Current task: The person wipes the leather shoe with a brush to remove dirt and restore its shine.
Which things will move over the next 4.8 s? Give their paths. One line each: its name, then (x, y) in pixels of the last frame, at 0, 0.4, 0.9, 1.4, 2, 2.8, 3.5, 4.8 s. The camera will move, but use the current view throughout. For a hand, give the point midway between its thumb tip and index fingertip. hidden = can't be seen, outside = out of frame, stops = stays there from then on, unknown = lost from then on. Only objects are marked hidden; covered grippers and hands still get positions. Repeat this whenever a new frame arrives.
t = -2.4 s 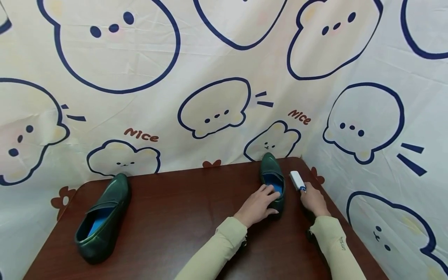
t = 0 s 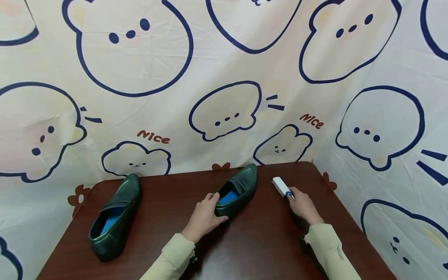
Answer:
green leather loafer: (237, 191) (228, 195) (227, 196) (227, 196) (226, 194) stops
white shoe brush with blue handle: (282, 187) (283, 186) (284, 188) (284, 188) (288, 188) (258, 172) (196, 198) (210, 186)
left hand: (219, 210) (202, 204) (201, 199) (202, 198) (194, 187) (199, 192) (199, 196) (198, 196)
right hand: (283, 194) (284, 192) (286, 194) (286, 194) (289, 193) (260, 181) (199, 207) (211, 197)

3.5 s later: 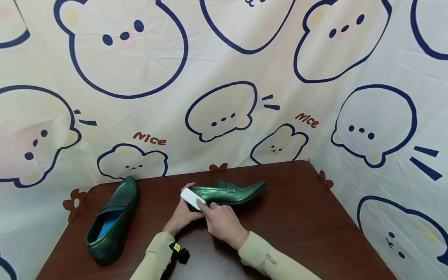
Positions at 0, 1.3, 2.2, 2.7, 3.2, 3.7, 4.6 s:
white shoe brush with blue handle: (193, 199) (207, 187) (213, 188) (193, 201) (202, 193) (212, 186) (219, 190)
right hand: (196, 208) (209, 198) (215, 200) (196, 211) (205, 204) (212, 196) (221, 201)

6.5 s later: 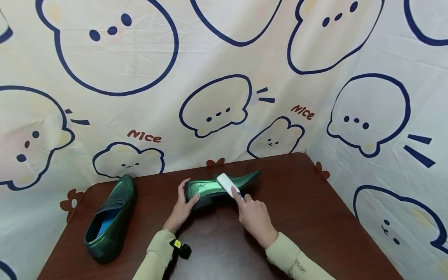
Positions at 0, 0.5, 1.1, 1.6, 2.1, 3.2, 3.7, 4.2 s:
white shoe brush with blue handle: (228, 185) (239, 181) (238, 183) (240, 180) (248, 180) (250, 178) (251, 177) (259, 174)
right hand: (231, 198) (240, 192) (241, 191) (244, 188) (250, 187) (254, 185) (255, 184) (262, 180)

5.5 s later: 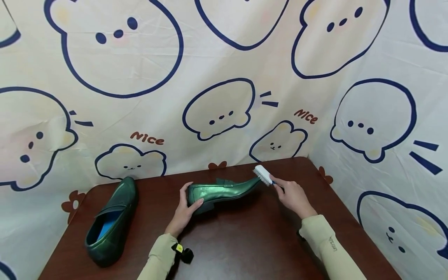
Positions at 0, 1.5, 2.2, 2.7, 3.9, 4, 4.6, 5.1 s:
white shoe brush with blue handle: (264, 176) (265, 174) (245, 192) (251, 192) (253, 188) (255, 185) (247, 191) (262, 181)
left hand: (193, 190) (195, 195) (199, 201) stops
right hand: (268, 182) (268, 179) (248, 198) (254, 200) (256, 195) (259, 192) (250, 196) (262, 187)

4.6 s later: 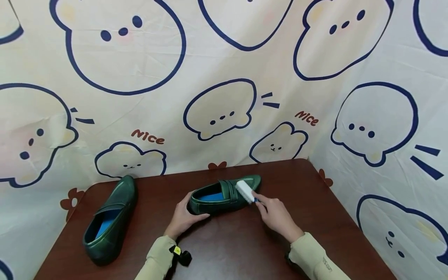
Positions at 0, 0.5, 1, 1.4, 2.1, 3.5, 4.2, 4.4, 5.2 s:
white shoe brush with blue handle: (246, 191) (261, 182) (244, 188) (255, 186) (243, 187) (245, 188) (250, 178) (235, 181) (258, 174)
right hand: (250, 197) (262, 188) (248, 193) (257, 192) (247, 193) (248, 194) (252, 185) (239, 188) (256, 183)

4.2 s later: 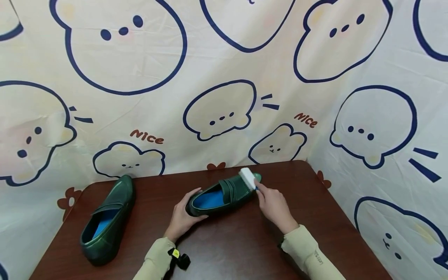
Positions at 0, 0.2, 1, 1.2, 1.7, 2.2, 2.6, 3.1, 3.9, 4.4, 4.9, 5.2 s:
white shoe brush with blue handle: (249, 179) (235, 181) (258, 175) (237, 180) (252, 179) (244, 178) (241, 181) (262, 178) (241, 176) (237, 183) stops
left hand: (200, 203) (201, 203) (201, 203) (200, 204) (200, 203) (200, 203) (200, 203) (201, 204) (199, 192) (191, 199) (181, 198) (191, 198)
right hand: (251, 186) (238, 189) (255, 184) (240, 187) (252, 185) (246, 184) (241, 188) (261, 184) (244, 186) (241, 191) stops

